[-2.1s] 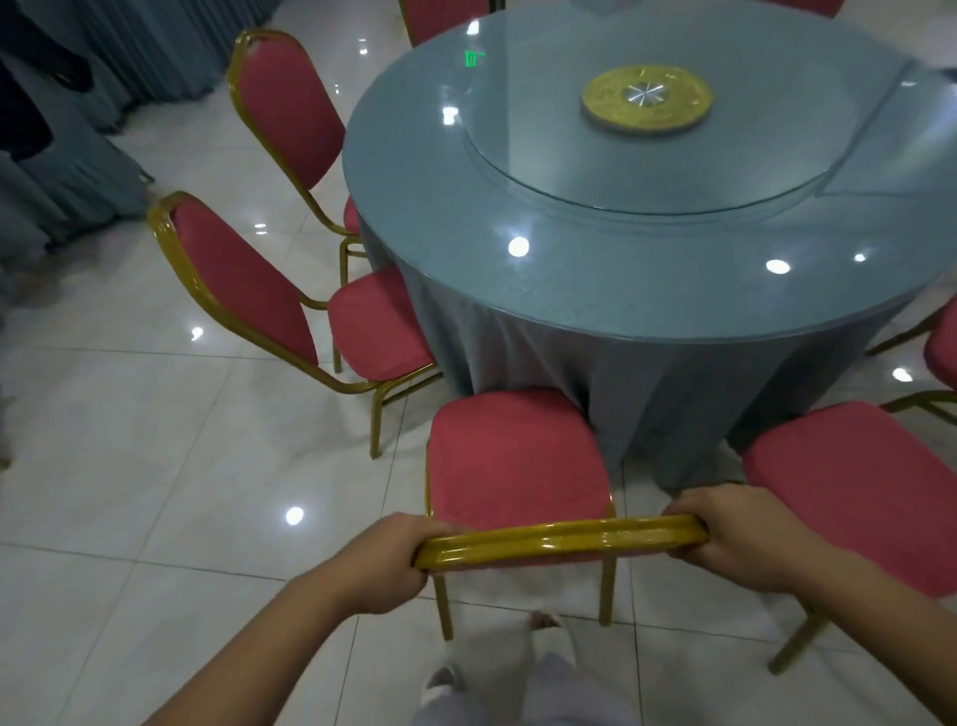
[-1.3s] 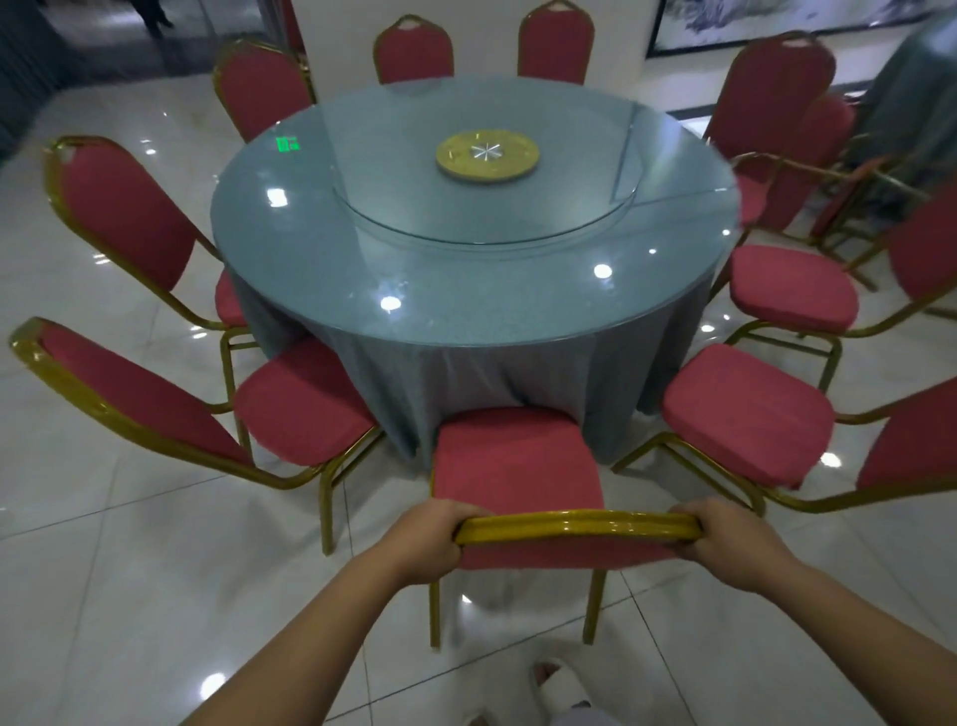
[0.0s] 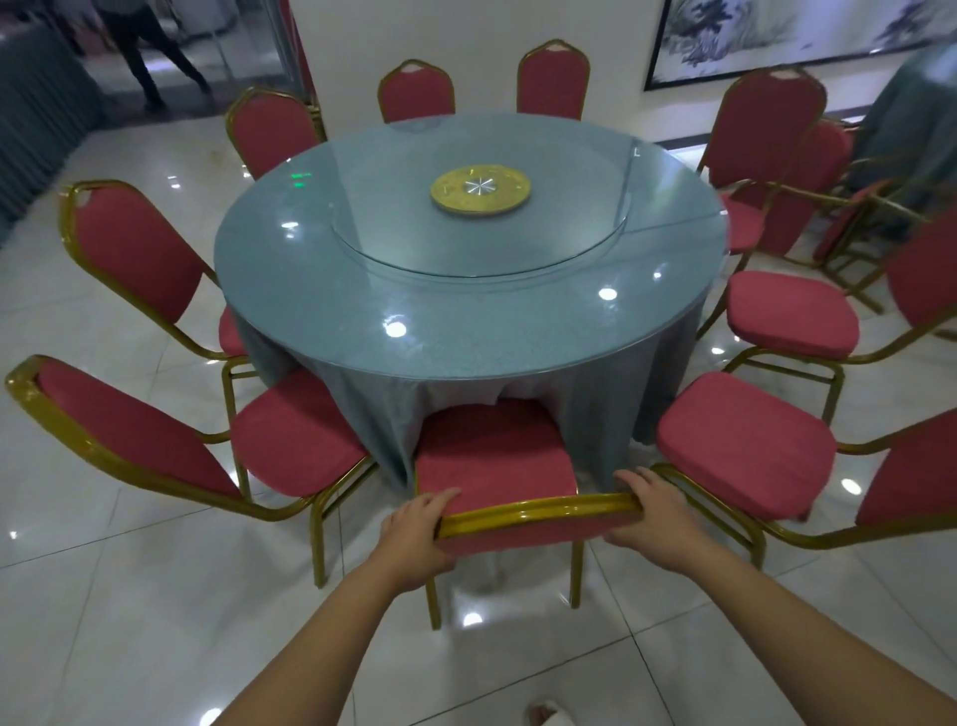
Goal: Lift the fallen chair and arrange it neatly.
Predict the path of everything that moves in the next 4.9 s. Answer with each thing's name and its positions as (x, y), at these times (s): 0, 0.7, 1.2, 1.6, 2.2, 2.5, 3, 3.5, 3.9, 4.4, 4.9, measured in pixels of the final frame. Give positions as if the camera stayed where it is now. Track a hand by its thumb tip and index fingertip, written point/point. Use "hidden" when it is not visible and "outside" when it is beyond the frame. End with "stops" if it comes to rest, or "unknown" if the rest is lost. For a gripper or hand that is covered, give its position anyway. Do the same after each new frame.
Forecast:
red padded chair with gold frame: (501, 479) (576, 469) stops
red padded chair with gold frame: (770, 457) (770, 457) (770, 457) (770, 457) (770, 457) (770, 457) (774, 461) (758, 453) (682, 413) (652, 395) (655, 385)
left hand: (455, 559)/(460, 491) (725, 594)/(729, 535) (938, 558)/(921, 512) outside outside outside outside outside (890, 417)/(905, 401) (816, 387)/(824, 377) (904, 351)/(854, 324)
right hand: (597, 534)/(615, 472) (882, 592)/(883, 566) outside outside outside outside outside outside (928, 333)/(929, 337) (865, 307)/(861, 311) (945, 310)/(916, 284)

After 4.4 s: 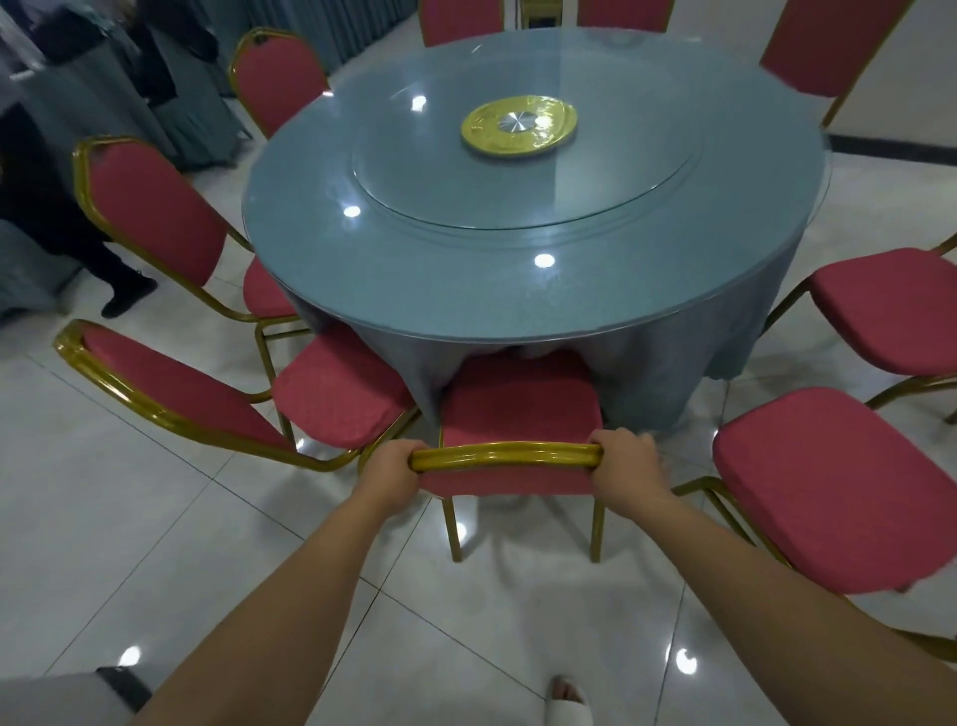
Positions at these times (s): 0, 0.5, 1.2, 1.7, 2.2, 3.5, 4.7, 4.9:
red padded chair with gold frame: (520, 427) (570, 431) stops
red padded chair with gold frame: (845, 494) (845, 494) (845, 494) (845, 494) (845, 494) (879, 514) (731, 383) (754, 372)
left hand: (405, 472)/(430, 475) (463, 507)/(454, 436) outside outside outside outside outside outside
right hand: (603, 462)/(586, 461) (608, 528)/(642, 476) outside outside outside outside outside outside

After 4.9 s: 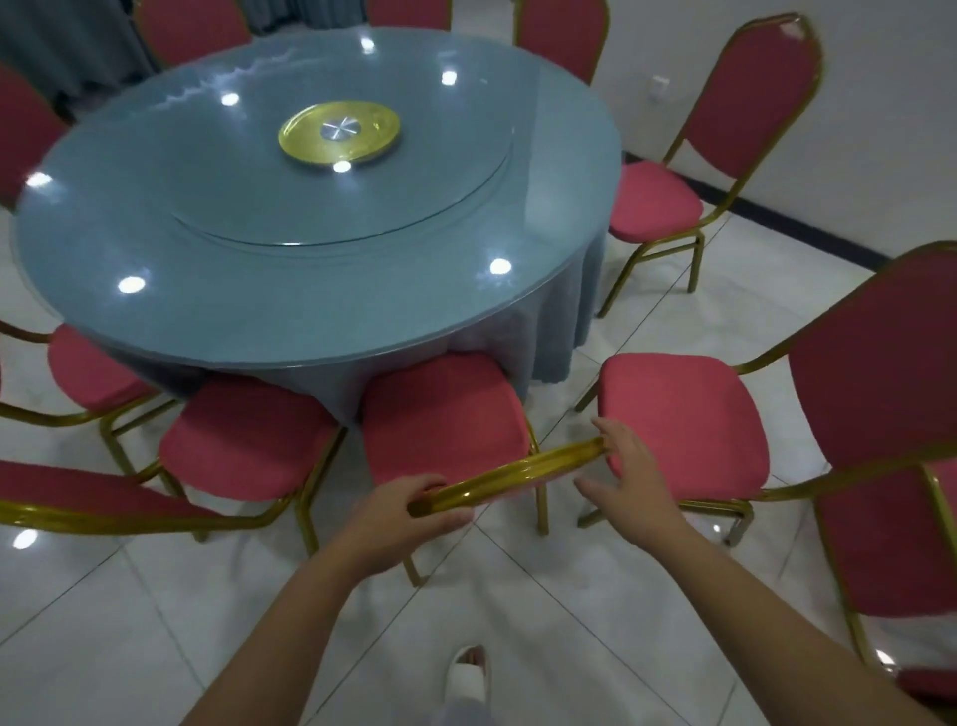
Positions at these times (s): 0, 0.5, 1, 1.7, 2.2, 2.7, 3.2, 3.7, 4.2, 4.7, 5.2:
red padded chair with gold frame: (456, 442) (478, 435) stops
red padded chair with gold frame: (710, 427) (710, 427) (710, 427) (725, 421) (714, 405) (659, 345) (624, 315) (606, 327) (622, 310) (631, 299) (631, 299)
left hand: (476, 516)/(460, 491) (943, 534)/(934, 496) outside outside outside (859, 310)/(838, 314) (797, 263)/(783, 267) (764, 290)/(751, 269) (806, 227)/(795, 222) (871, 136)/(827, 144) (834, 101)/(809, 97)
right hand: (574, 477)/(587, 421) outside outside outside outside/(954, 283) (884, 253)/(869, 255) (813, 205)/(797, 211) (784, 208)/(767, 219) (816, 210)/(829, 199) (876, 137)/(863, 134) (897, 71)/(895, 58)

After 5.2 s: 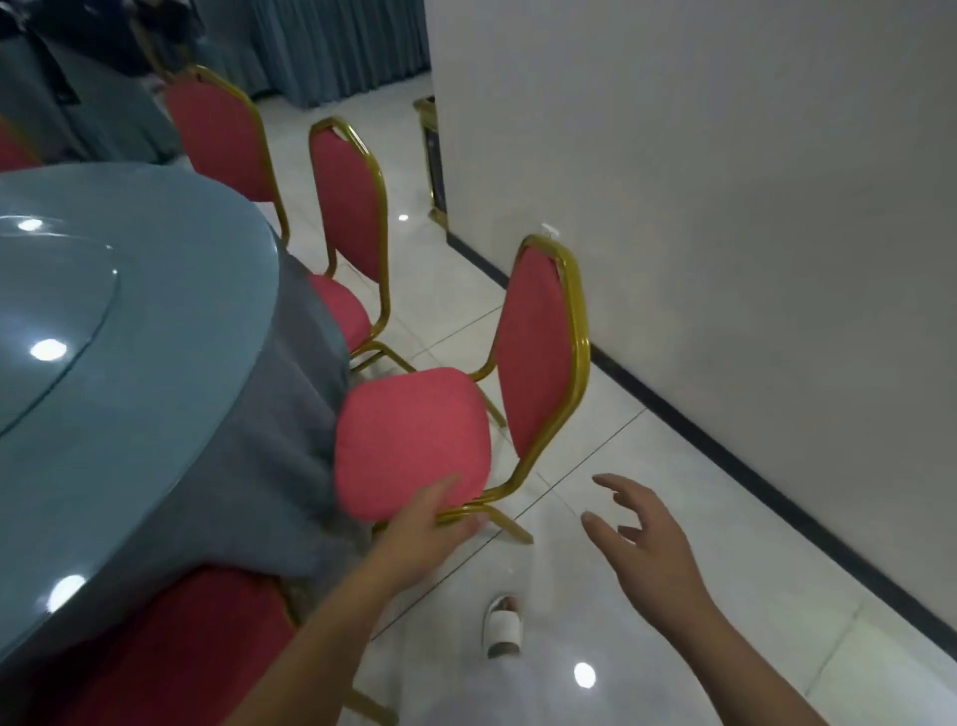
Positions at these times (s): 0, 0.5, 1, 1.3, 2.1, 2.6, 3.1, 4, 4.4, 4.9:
red padded chair with gold frame: (441, 434) (441, 434) (441, 434) (455, 418) (385, 409) (377, 398) (375, 341) hidden hidden hidden
left hand: (482, 513)/(466, 472) (542, 355)/(522, 338) (582, 318)/(547, 326) (601, 348)/(564, 321) (456, 418)/(442, 391) (451, 403)/(421, 390) (442, 568)/(427, 582) outside outside outside
right hand: (582, 510)/(590, 473) (572, 286)/(574, 265) (548, 241)/(524, 246) (576, 287)/(535, 264) (464, 324)/(440, 296) (444, 321)/(420, 317) (426, 472)/(413, 478) outside outside outside

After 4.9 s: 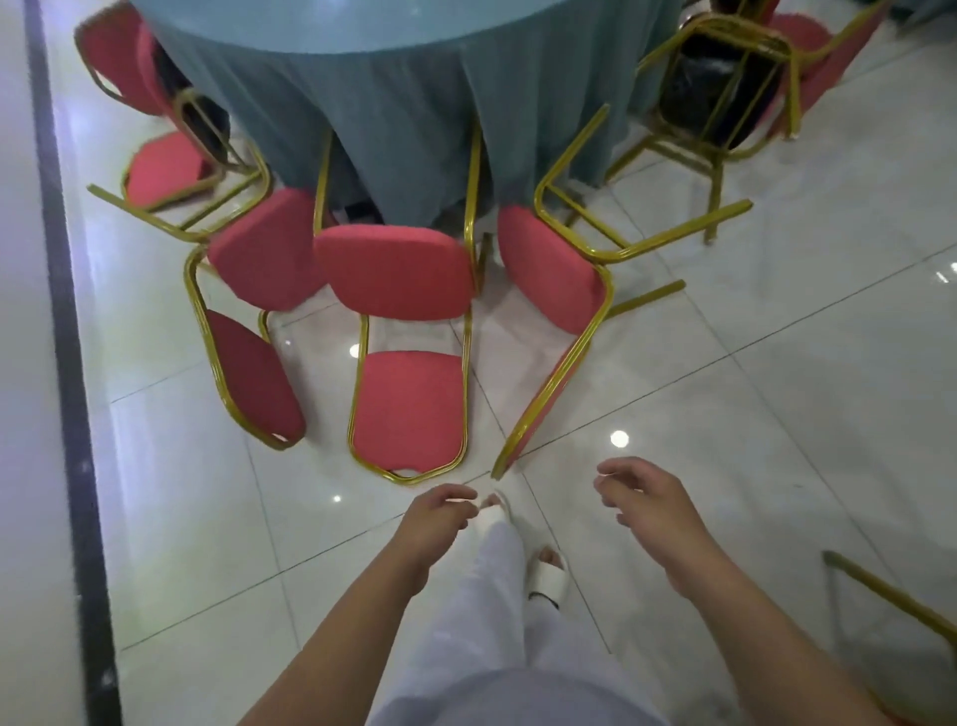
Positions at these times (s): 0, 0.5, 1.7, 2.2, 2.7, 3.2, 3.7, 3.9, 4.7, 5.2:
red padded chair with gold frame: (568, 299) (568, 299) (582, 258) (636, 231) (672, 229) (628, 229) (632, 214) (633, 175) stops
left hand: (472, 510)/(480, 498) (464, 468)/(466, 465) (498, 456)/(458, 426) (568, 313)/(572, 277) (693, 223)/(701, 216) (694, 193)/(700, 164) (786, 87)/(766, 106) (763, 50)/(764, 59) outside outside
right hand: (595, 479)/(592, 471) (522, 454)/(519, 428) (546, 357)/(521, 369) (771, 193)/(738, 172) (851, 172)/(872, 121) (821, 162)/(828, 118) (837, 105)/(871, 50) (911, 61)/(918, 37) outside outside

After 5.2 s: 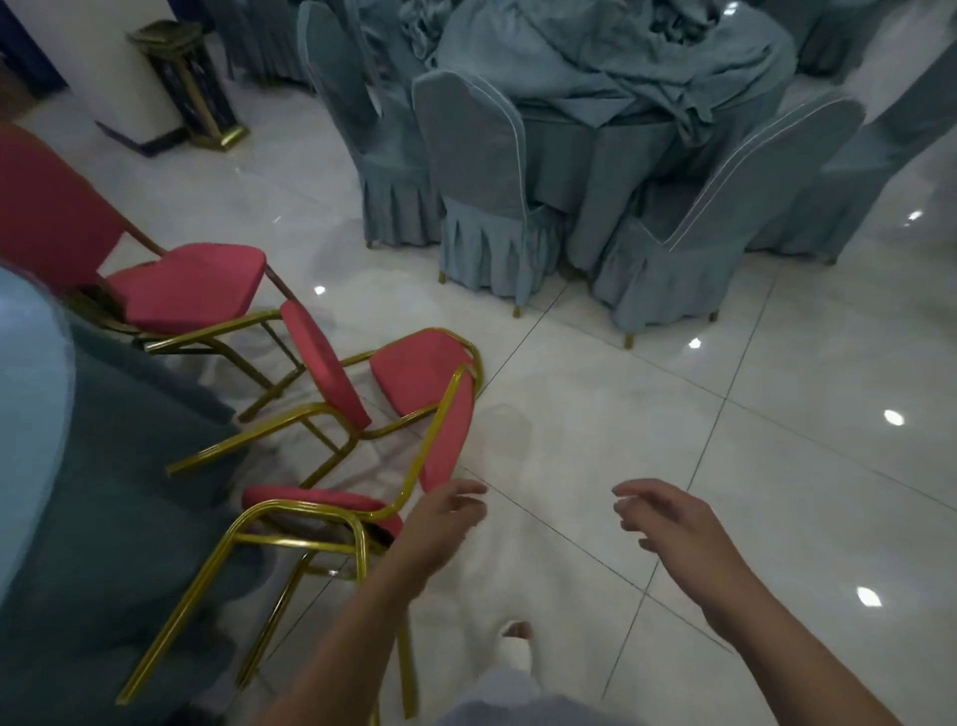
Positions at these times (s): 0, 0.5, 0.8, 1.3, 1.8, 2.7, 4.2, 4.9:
red padded chair with gold frame: (374, 509) (374, 509) (374, 509) (345, 488) (332, 481) (370, 399) (350, 583) (372, 475)
left hand: (483, 509)/(490, 494) (474, 367)/(476, 360) (475, 310)/(472, 311) (471, 349)/(459, 355) (466, 364)/(462, 369) (437, 305)/(427, 273) (404, 706)/(370, 724) (397, 392)/(375, 367)
right hand: (619, 505)/(612, 498) (562, 315)/(558, 316) (536, 272)/(535, 274) (535, 334)/(537, 339) (518, 334)/(521, 339) (445, 288)/(427, 287) (411, 478)/(349, 487) (458, 324)/(442, 306)

